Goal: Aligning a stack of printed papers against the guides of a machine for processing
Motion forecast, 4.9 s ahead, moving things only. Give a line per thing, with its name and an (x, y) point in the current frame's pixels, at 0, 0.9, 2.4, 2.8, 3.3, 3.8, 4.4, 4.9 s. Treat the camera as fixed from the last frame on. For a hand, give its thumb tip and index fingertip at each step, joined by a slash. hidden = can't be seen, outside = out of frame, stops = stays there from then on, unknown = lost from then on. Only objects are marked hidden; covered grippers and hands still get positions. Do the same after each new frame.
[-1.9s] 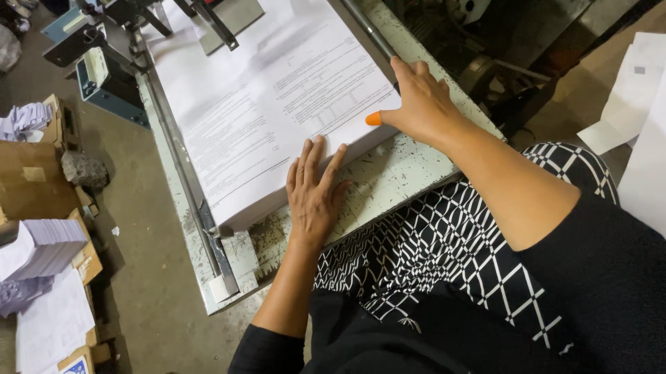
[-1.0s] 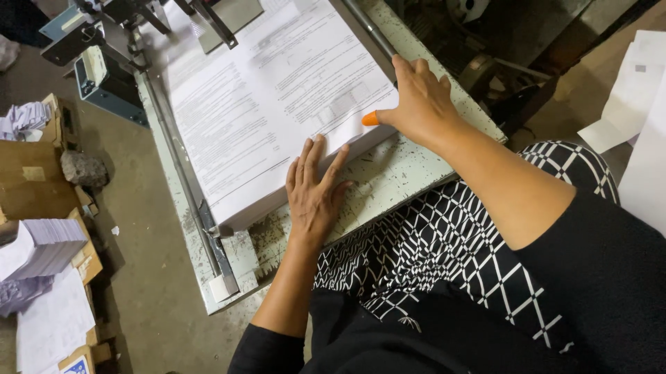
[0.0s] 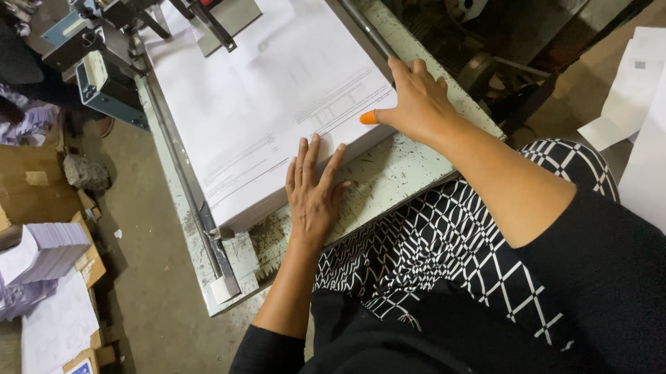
right hand: (363, 119)/(392, 59) (363, 121)/(393, 59) (362, 121)/(394, 58) (364, 122)/(393, 57) (364, 118)/(392, 57) (361, 120)/(393, 58) (446, 97)/(429, 84) (524, 39)/(513, 28)

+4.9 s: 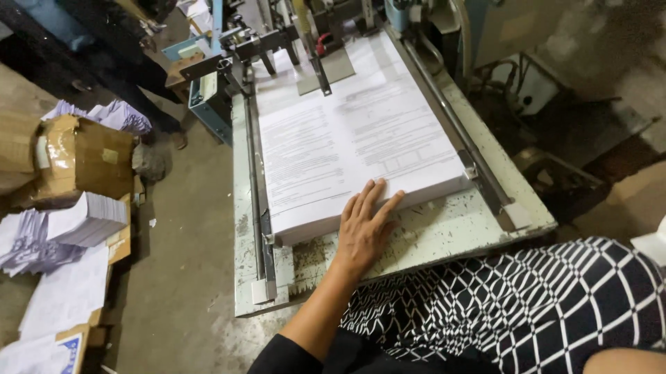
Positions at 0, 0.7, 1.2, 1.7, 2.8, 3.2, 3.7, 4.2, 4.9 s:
right hand: (599, 149)/(590, 139) (617, 185)/(612, 181) unknown

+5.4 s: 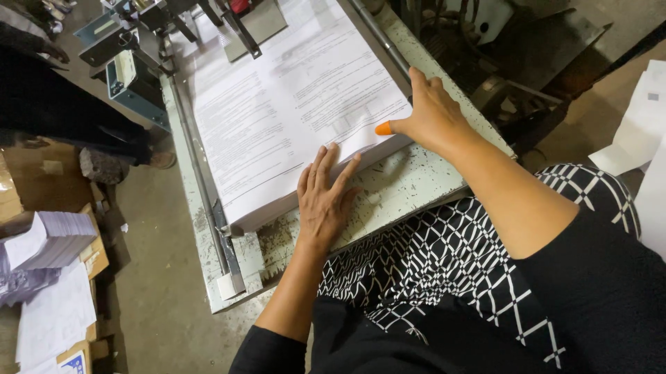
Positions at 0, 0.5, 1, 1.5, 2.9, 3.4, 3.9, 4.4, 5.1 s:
left hand: (356, 187)/(355, 157) (352, 187)/(354, 156) (356, 186)/(354, 155) (358, 188)/(355, 156) (357, 190)/(352, 157) (350, 186)/(354, 156) (356, 188)/(356, 157) (351, 190)/(352, 173) (350, 192)/(354, 159)
right hand: (378, 129)/(414, 68) (380, 131)/(415, 67) (379, 133)/(414, 66) (381, 135)/(414, 74) (381, 132)/(410, 71) (377, 132)/(414, 69) (377, 134)/(415, 69) (304, 192)/(287, 126) (370, 136)/(360, 71)

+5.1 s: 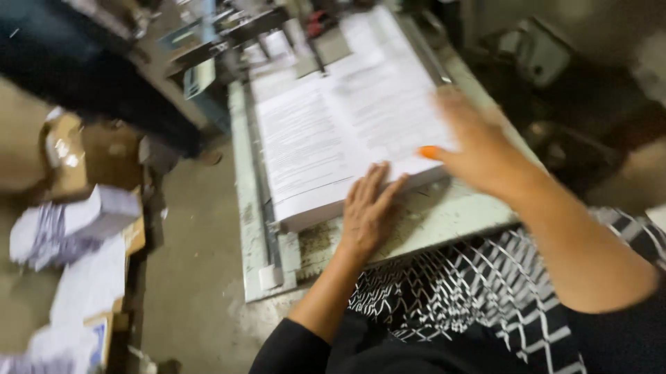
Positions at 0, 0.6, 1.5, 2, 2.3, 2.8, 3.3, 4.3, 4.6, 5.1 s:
right hand: (423, 153)/(421, 95) (442, 149)/(473, 104) (434, 150)/(473, 102) (434, 153)/(472, 103) (430, 152)/(472, 103) (429, 153)/(472, 103) (430, 151)/(472, 102) (429, 161)/(472, 108) (428, 158)/(473, 107) (424, 156)/(472, 107)

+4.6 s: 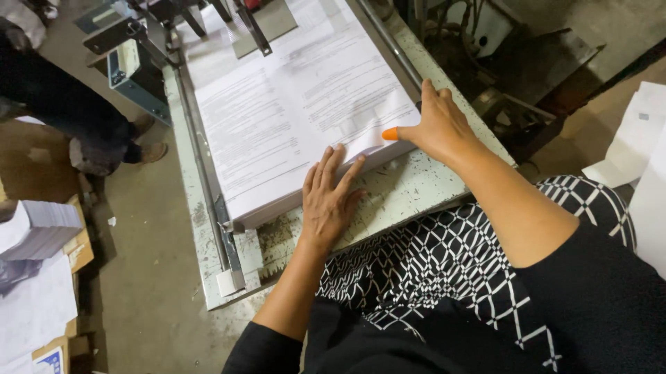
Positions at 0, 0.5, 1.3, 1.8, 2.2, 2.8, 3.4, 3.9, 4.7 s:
left hand: (365, 191)/(362, 158) (364, 190)/(362, 157) (363, 189)/(360, 157) (364, 189)/(359, 156) (364, 189)/(362, 159) (366, 191)/(362, 158) (364, 189)/(361, 156) (363, 189)/(363, 158) (351, 186)/(362, 157)

